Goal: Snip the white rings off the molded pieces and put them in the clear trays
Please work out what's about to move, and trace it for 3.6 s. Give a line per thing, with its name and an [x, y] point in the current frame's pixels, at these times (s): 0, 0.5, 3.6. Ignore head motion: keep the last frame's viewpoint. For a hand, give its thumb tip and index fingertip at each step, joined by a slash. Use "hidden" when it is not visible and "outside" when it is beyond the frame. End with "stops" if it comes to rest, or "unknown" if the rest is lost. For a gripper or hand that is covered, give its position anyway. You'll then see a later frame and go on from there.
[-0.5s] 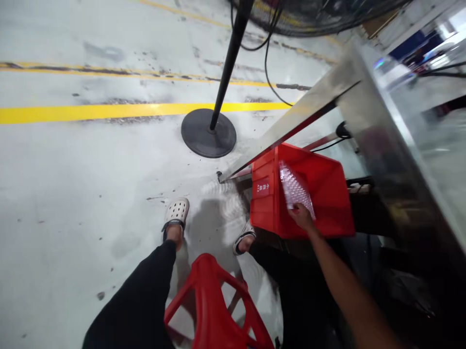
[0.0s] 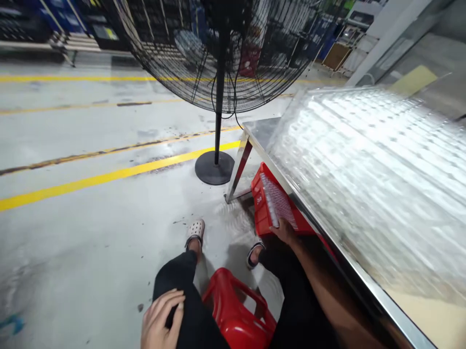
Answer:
clear plastic tray: [291, 213] [302, 244] [280, 261]
left hand: [181, 305]/[185, 298] [245, 299]/[241, 279] [249, 231]/[267, 229]

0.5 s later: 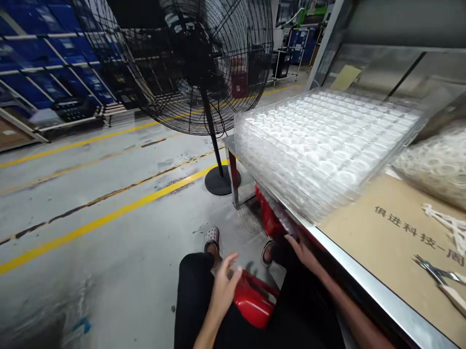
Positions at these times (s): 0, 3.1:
clear plastic tray: [285, 223] [263, 234]
left hand: [239, 266]/[238, 255] [238, 216]/[254, 215]
right hand: [286, 238]/[287, 228] [284, 292]/[279, 278]

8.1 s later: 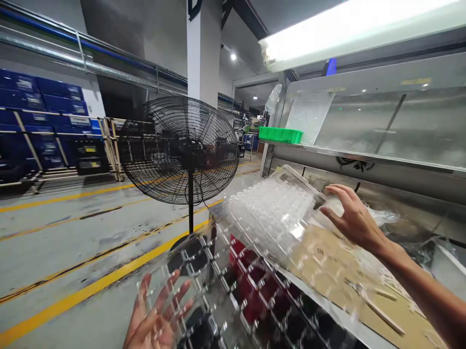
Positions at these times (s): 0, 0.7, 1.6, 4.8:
clear plastic tray: [255, 267] [262, 213] [267, 215] [272, 200]
left hand: [167, 309]/[150, 275] [218, 209]/[208, 200] [231, 188]/[220, 181] [224, 194]/[225, 191]
right hand: [323, 207]/[326, 190] [332, 193]/[333, 187] [317, 186]/[320, 185] [310, 212]/[315, 204]

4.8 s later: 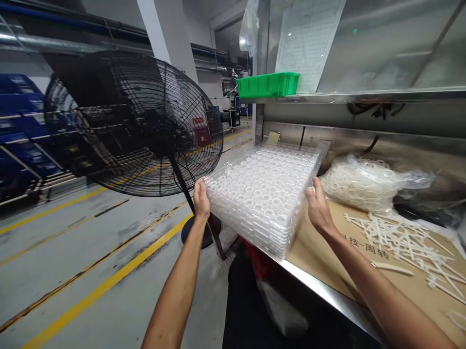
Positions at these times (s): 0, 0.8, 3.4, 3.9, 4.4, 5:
clear plastic tray: [262, 179] [258, 180] [246, 178] stops
white-handled cutters: [382, 266] [382, 266] [427, 257] [416, 271] [404, 283] [395, 261]
white molded piece with rings: hidden hidden hidden hidden outside [361, 253]
left hand: [202, 183]/[205, 178] [202, 205]/[205, 199] outside outside outside [345, 259]/[349, 265]
right hand: [308, 188]/[315, 176] [321, 200]/[322, 186] [448, 275]/[465, 254] unknown

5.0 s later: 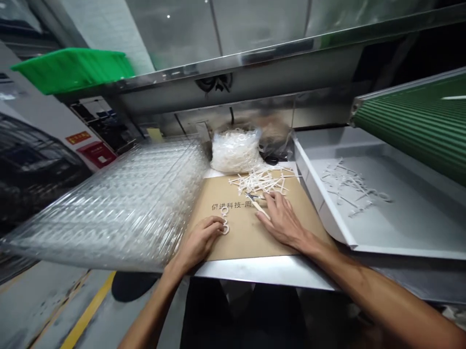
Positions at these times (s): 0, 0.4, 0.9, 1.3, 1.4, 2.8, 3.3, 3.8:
white-handled cutters: [257, 206] [257, 200] [247, 222] [247, 224] [247, 224] [250, 227] stops
white molded piece with rings: [225, 217] [229, 216] [234, 204] [244, 204] [244, 205] [255, 215] [255, 213] [288, 213]
white plastic ring: [225, 230] [223, 229] [216, 216] [227, 217] [227, 217] [231, 220] [231, 221] [222, 226]
left hand: [219, 229]/[225, 231] [227, 231]/[222, 230] [220, 219]/[219, 210] [229, 221]/[227, 209] [229, 221]/[228, 209] [232, 224]/[233, 212] [233, 225]/[234, 214] [224, 231]/[221, 219]
right hand: [258, 212]/[261, 195] [258, 207]/[256, 196] [256, 227]/[244, 223] [251, 229]/[244, 232] [251, 229]/[244, 234] [252, 229]/[248, 239] [251, 230]/[252, 244] [249, 230]/[258, 247]

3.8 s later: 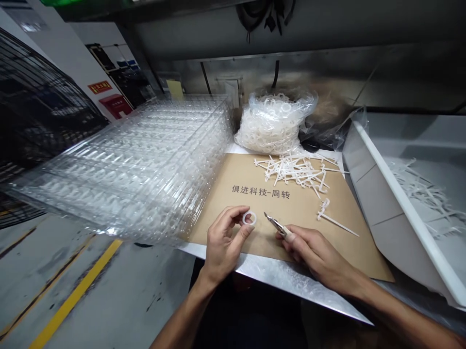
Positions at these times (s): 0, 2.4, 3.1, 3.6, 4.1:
white-handled cutters: [280, 229] hidden hidden [263, 266] [265, 273]
white plastic ring: [249, 218] outside hidden hidden hidden
left hand: [250, 224]/[249, 209] outside outside [263, 230]/[278, 223] [330, 203]/[336, 207]

